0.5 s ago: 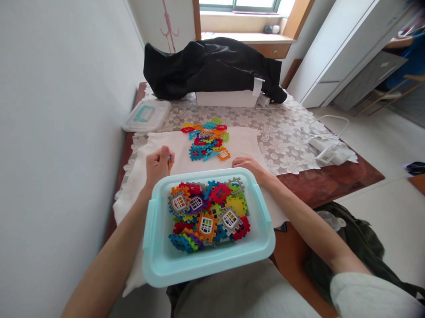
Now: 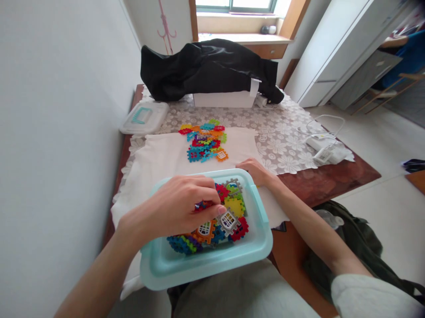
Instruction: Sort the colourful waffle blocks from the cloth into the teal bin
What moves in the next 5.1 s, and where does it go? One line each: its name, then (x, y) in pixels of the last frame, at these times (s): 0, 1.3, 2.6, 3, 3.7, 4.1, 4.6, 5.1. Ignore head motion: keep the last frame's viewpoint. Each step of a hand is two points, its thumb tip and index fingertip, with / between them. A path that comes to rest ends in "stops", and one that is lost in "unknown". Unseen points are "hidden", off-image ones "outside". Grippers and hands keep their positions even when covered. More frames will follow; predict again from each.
left hand: (224, 209)/(212, 217) (204, 165)/(196, 139) (200, 159)/(202, 146) (200, 156)/(200, 141) (196, 153)/(196, 142) (196, 152)/(195, 141) (192, 149)/(196, 141) (204, 162)/(201, 143)
right hand: (236, 180)/(245, 178) (216, 150)/(219, 133) (216, 156)/(210, 149) (215, 156)/(212, 148) (215, 157)/(212, 147) (215, 157)/(209, 147) (216, 153)/(212, 147) (215, 156)/(209, 145)

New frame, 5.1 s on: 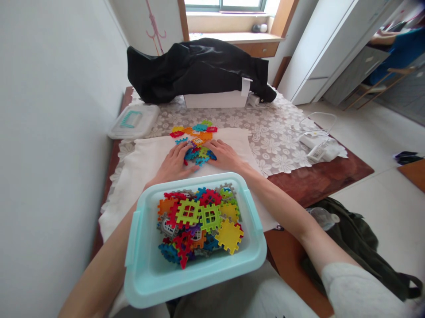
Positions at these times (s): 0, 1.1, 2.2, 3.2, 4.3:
handful of red and green waffle blocks: (209, 154) (211, 151) (213, 150) (221, 148) (220, 149)
left hand: (197, 165)/(193, 146) (193, 161)/(191, 147) stops
right hand: (208, 159)/(201, 147) (211, 157)/(204, 148) (208, 150)/(206, 149) (225, 128)/(221, 133) (216, 149)/(215, 150)

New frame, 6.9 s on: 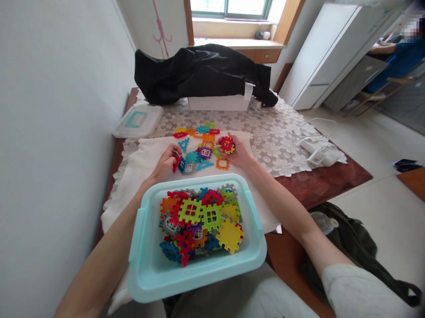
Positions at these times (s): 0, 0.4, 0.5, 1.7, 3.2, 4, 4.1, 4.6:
handful of blue and red waffle blocks: (182, 163) (188, 161) (191, 162) (192, 161) (198, 220) stops
left hand: (176, 165)/(180, 155) (192, 166)/(191, 157) (196, 169)/(194, 157) (196, 165)/(193, 156) (196, 150)/(198, 148) (197, 163)/(197, 152) stops
right hand: (226, 132)/(222, 141) (224, 132)/(222, 141) (224, 132)/(221, 141) (223, 133)/(221, 143) (209, 175)/(205, 152) (206, 161)/(200, 155) (208, 161)/(201, 157) (207, 166)/(199, 155)

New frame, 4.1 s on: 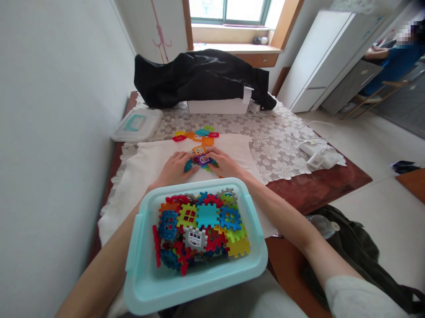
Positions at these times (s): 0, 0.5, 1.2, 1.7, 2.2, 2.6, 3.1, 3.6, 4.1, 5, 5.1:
handful of orange, purple and green waffle blocks: (204, 161) (208, 162) (207, 165) (208, 163) stops
right hand: (207, 164)/(201, 160) (206, 169)/(199, 159) (203, 172)/(200, 161) (204, 170)/(200, 161) (206, 168)/(203, 160) (206, 172)/(201, 160) (205, 169)/(202, 161) (205, 165)/(202, 156) (211, 164)/(204, 155) (215, 168)/(201, 159) (212, 171)/(201, 160)

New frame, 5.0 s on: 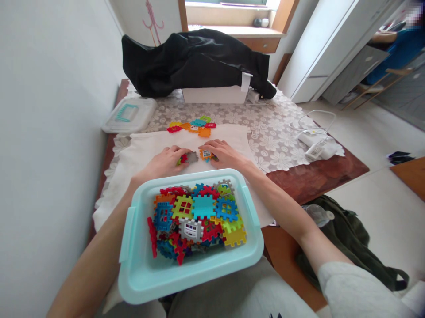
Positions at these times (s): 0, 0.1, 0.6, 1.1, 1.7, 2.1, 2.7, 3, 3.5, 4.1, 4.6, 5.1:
left hand: (186, 163)/(191, 153) (187, 163)/(192, 152) (195, 163)/(192, 154) (195, 163)/(194, 152) (193, 159)/(192, 146) (190, 156)/(191, 145) (192, 160)/(187, 150) (191, 159)/(190, 149) (191, 159)/(190, 148) (188, 158)/(186, 157) (179, 160)/(190, 156) (192, 162)/(191, 159)
right hand: (211, 160)/(197, 151) (209, 163)/(197, 151) (204, 161)/(202, 154) (203, 158)/(200, 152) (204, 153)/(200, 151) (204, 150)/(202, 151) (203, 155)/(205, 149) (202, 156)/(204, 154) (203, 154)/(203, 155) (205, 167)/(204, 155) (211, 162)/(203, 155) (208, 159)/(207, 155)

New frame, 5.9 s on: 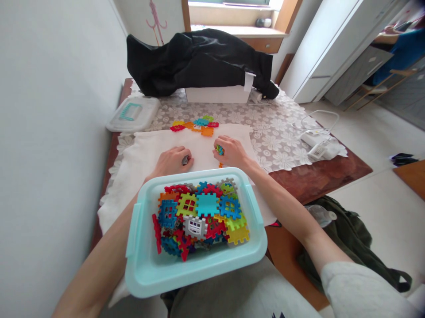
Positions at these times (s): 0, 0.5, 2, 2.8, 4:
handful of grey, red and green waffle blocks: (185, 160) (186, 159) (183, 159) (206, 199) (164, 236)
handful of orange, purple and green waffle blocks: (219, 150) (220, 152) (220, 156) (216, 157) (203, 220)
left hand: (191, 159)/(189, 162) (192, 158)/(189, 161) (191, 159)/(187, 162) (221, 197)/(200, 207) (184, 197)/(186, 187)
right hand: (214, 151)/(214, 152) (217, 155)/(216, 156) (218, 162)/(219, 155) (212, 158)/(211, 156) (203, 262)/(190, 222)

